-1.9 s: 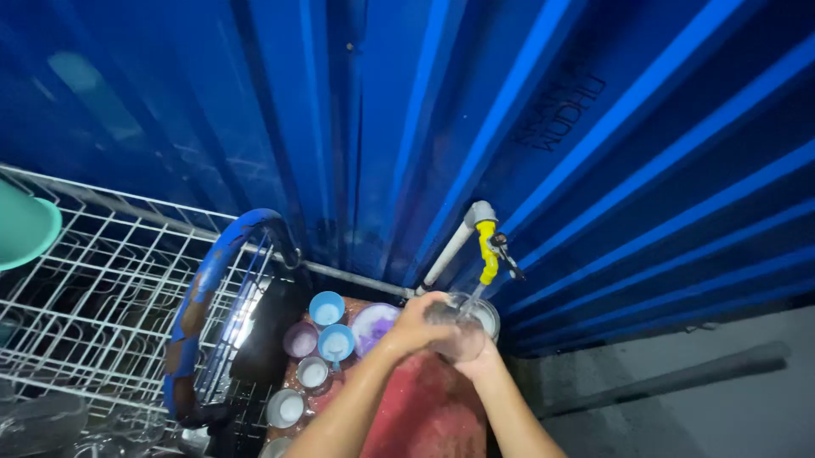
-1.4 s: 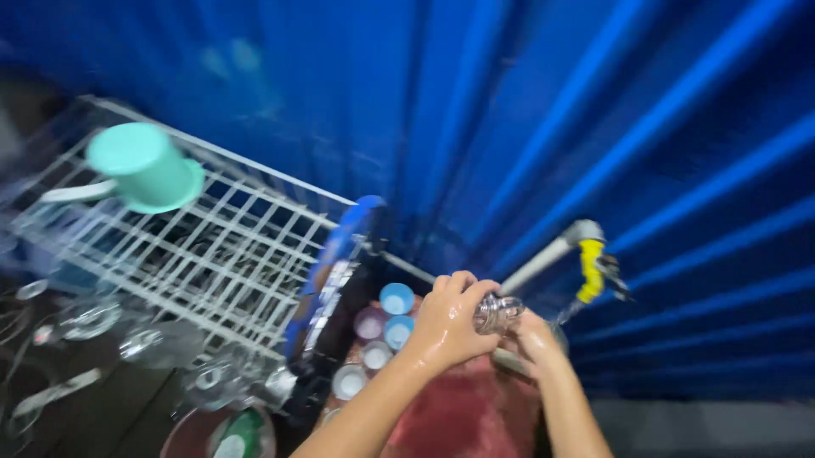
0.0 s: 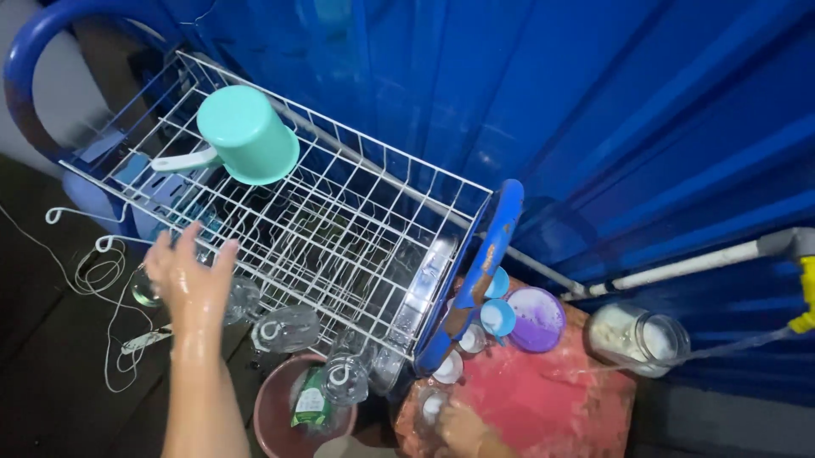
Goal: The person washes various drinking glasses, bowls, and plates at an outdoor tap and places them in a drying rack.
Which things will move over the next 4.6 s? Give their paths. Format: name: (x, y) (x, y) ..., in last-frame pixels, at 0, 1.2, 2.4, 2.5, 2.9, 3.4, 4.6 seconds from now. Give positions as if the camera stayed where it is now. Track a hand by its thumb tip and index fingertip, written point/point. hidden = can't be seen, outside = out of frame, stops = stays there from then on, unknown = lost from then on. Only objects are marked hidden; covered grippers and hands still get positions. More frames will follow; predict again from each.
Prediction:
clear drinking glass: (432, 411) (603, 350) (599, 337) (600, 338) (595, 332) (603, 314) (589, 338)
left hand: (237, 252)/(191, 231) (542, 307)/(568, 323) (553, 306)/(570, 318) (557, 306)/(574, 320) (544, 300)/(558, 312) (583, 336)/(560, 290) (539, 298)/(559, 320)
right hand: (440, 432)/(443, 426) (583, 386)/(567, 369) (562, 371)/(559, 330) (557, 383)/(565, 331) (557, 362)/(546, 339) (602, 330)/(593, 330) (580, 375)/(557, 339)

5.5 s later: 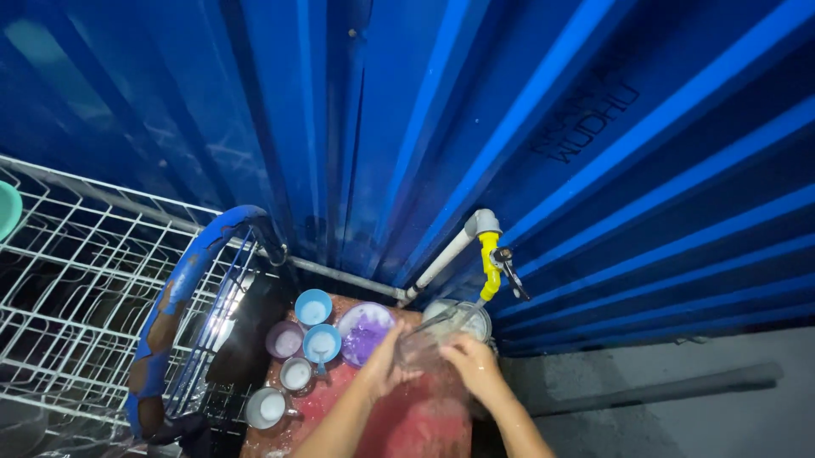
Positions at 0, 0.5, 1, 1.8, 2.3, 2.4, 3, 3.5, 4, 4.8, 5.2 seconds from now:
clear drinking glass: (425, 345) (420, 341) (445, 327) (278, 329) outside outside outside outside outside stops
clear glass mug: (266, 407) (266, 407) (266, 407) (266, 407) hidden hidden hidden hidden hidden (310, 359) (410, 384)
left hand: (406, 327)/(414, 324) (396, 328)/(423, 340) (443, 331)/(429, 298) (315, 397)/(205, 315) outside outside outside outside (185, 383)/(166, 359) (337, 368)/(337, 356) (428, 363)/(429, 350)
right hand: (444, 350)/(445, 348) (436, 344)/(437, 339) (471, 313)/(456, 306) (364, 291)/(349, 256) outside outside outside outside (420, 336)/(414, 325) (331, 372)/(331, 356) (412, 396)/(407, 379)

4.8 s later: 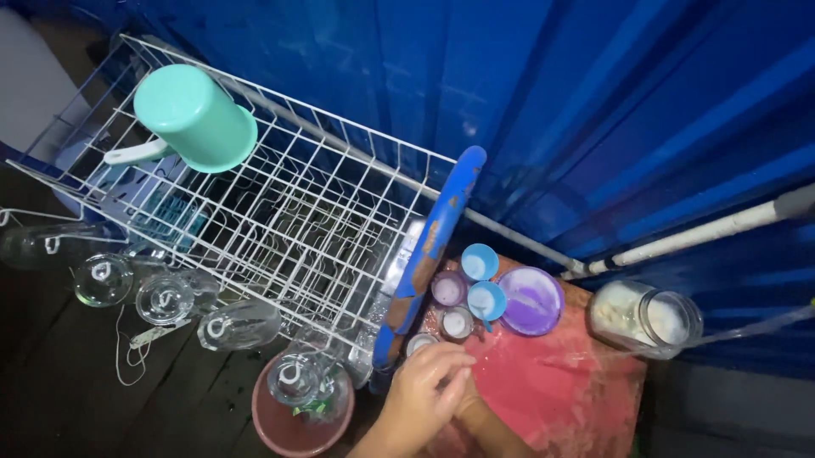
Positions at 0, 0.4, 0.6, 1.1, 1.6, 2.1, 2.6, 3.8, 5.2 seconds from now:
clear glass mug: (423, 346) (522, 403) (586, 439) (710, 443) (659, 422) (648, 395) (654, 410) (647, 409) (673, 405)
left hand: (466, 373)/(468, 361) (560, 395)/(562, 380) (592, 404)/(591, 387) (620, 384)/(631, 394) (613, 360)/(622, 363) (595, 356)/(593, 346) (598, 349)/(621, 364) (591, 348)/(613, 359) (603, 346)/(621, 353)
right hand: (434, 361)/(436, 345) (515, 412)/(511, 392) (581, 441)/(586, 438) (662, 451)/(676, 455) (603, 425)/(587, 397) (645, 393)/(629, 377) (631, 435)/(610, 407) (661, 377)/(639, 382) (658, 399)/(658, 393)

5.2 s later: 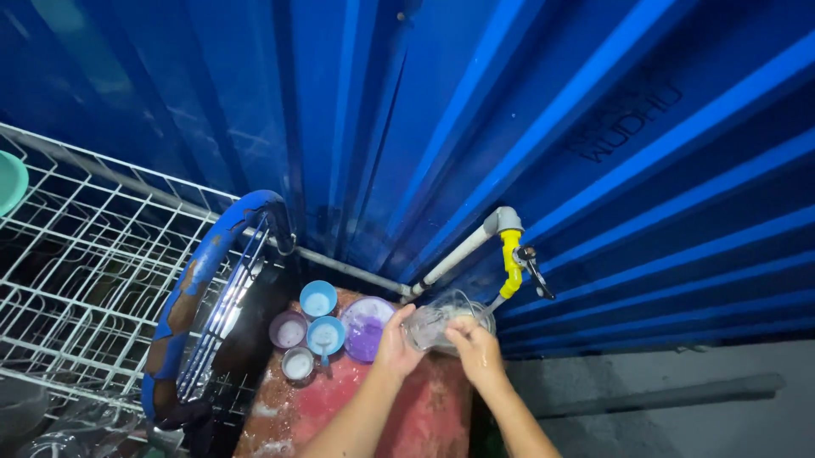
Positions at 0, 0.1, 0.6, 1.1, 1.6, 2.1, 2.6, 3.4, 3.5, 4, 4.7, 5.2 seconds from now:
clear glass mug: (436, 327) (439, 327) (442, 317) (421, 314) (409, 314) outside outside outside outside outside hidden hidden
small clear glass mug: (298, 365) (298, 365) (298, 365) (298, 365) (298, 365) hidden hidden hidden hidden hidden hidden (351, 305)
left hand: (409, 303)/(423, 304) (408, 303)/(426, 303) (421, 302)/(444, 305) (401, 284)/(422, 299) (421, 321)/(384, 254) (24, 349)/outside outside outside outside outside (315, 311)/(315, 290) (341, 312)/(342, 298)
right hand: (450, 329)/(451, 325) (460, 327)/(458, 324) (472, 313)/(456, 311) (439, 328)/(436, 317) (486, 278)/(438, 272) (52, 297)/(10, 294) outside outside outside outside (383, 289)/(378, 287) (343, 325)/(343, 319)

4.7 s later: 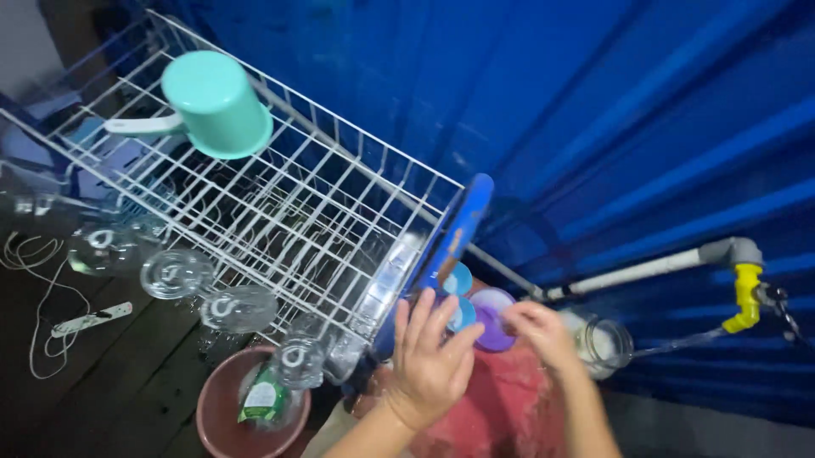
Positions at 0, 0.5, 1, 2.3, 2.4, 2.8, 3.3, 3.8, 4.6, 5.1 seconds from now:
small clear glass mug: hidden (451, 319) (548, 356) (536, 347) (539, 348) (534, 343) (539, 335) (537, 330) (553, 332) (549, 335)
left hand: (469, 343)/(475, 324) (467, 337)/(470, 323) (507, 341)/(507, 335) (524, 314)/(534, 319) (526, 317)/(537, 323) (522, 312)/(532, 316) (527, 308)/(524, 302) (518, 307)/(526, 314) (532, 304)/(538, 316) (546, 350)/(550, 312)
right hand: (505, 320)/(499, 317) (445, 340)/(444, 334) (544, 375)/(549, 374) (520, 361)/(529, 346) (525, 367)/(521, 349) (519, 359)/(515, 337) (541, 343)/(536, 336) (545, 339)/(541, 336) (538, 346)/(524, 335) (577, 334)/(558, 329)

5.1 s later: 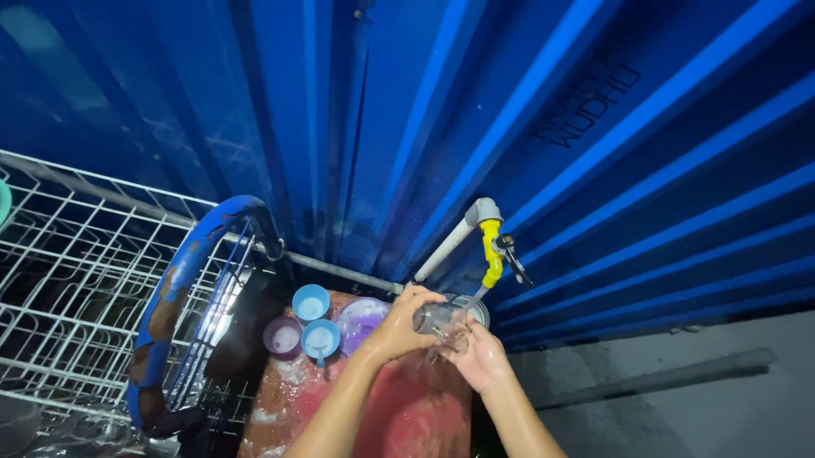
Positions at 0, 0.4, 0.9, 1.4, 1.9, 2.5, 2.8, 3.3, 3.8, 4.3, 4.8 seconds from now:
small clear glass mug: (443, 323) (452, 330) (403, 345) (138, 343) (219, 353) (87, 426) stops
metal spoon: (320, 358) (320, 358) hidden hidden hidden hidden (365, 362) (406, 387) (402, 363) (438, 368) (437, 380)
left hand: (438, 339)/(439, 301) (442, 322)/(434, 305) (392, 387)/(389, 329) (154, 357)/(135, 310) (201, 377)/(228, 338) (235, 438)/(247, 420) (342, 382)/(350, 372) (423, 351)/(431, 351) (422, 355)/(415, 343) (447, 370)/(445, 365) (447, 361)/(446, 357)
right hand: (473, 315)/(456, 313) (472, 320)/(464, 315) (419, 311)/(403, 296) (362, 335)/(355, 320) (370, 345)/(365, 333) (351, 380)/(342, 364) (391, 363)/(388, 354) (442, 391)/(448, 367) (419, 351)/(414, 344) (451, 351)/(442, 342) (455, 358)/(444, 343)

